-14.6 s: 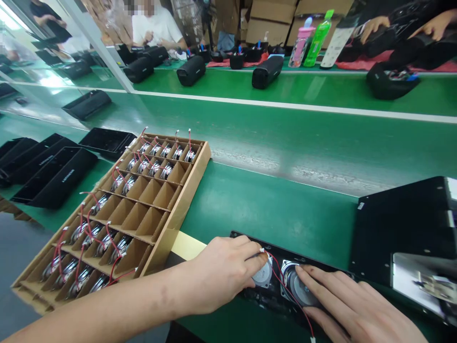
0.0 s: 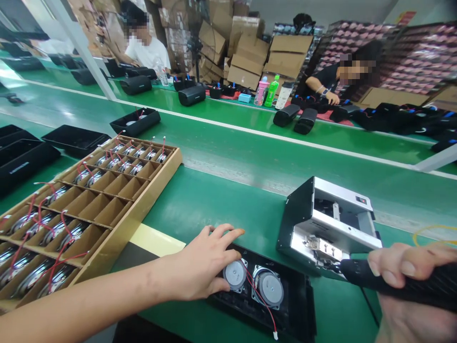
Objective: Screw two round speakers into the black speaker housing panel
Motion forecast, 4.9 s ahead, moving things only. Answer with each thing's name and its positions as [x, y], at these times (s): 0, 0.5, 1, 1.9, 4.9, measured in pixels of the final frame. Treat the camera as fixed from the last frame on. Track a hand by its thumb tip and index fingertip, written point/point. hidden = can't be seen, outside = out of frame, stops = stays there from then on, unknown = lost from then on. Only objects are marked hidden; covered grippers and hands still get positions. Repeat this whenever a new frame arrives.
black electric screwdriver: hidden hidden hidden [286, 239] [238, 238]
left hand: [226, 287]/[238, 261] [230, 291]/[240, 261] [233, 290]/[241, 260] [233, 290]/[241, 261] [206, 288]/[228, 270]

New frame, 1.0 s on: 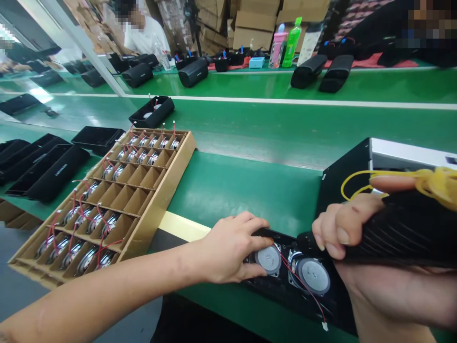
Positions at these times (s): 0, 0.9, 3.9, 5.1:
black electric screwdriver: hidden [353, 222] [274, 222] [259, 223]
left hand: [268, 276]/[273, 245] [268, 276]/[273, 245] [237, 272]/[260, 255] [238, 274]/[260, 255]

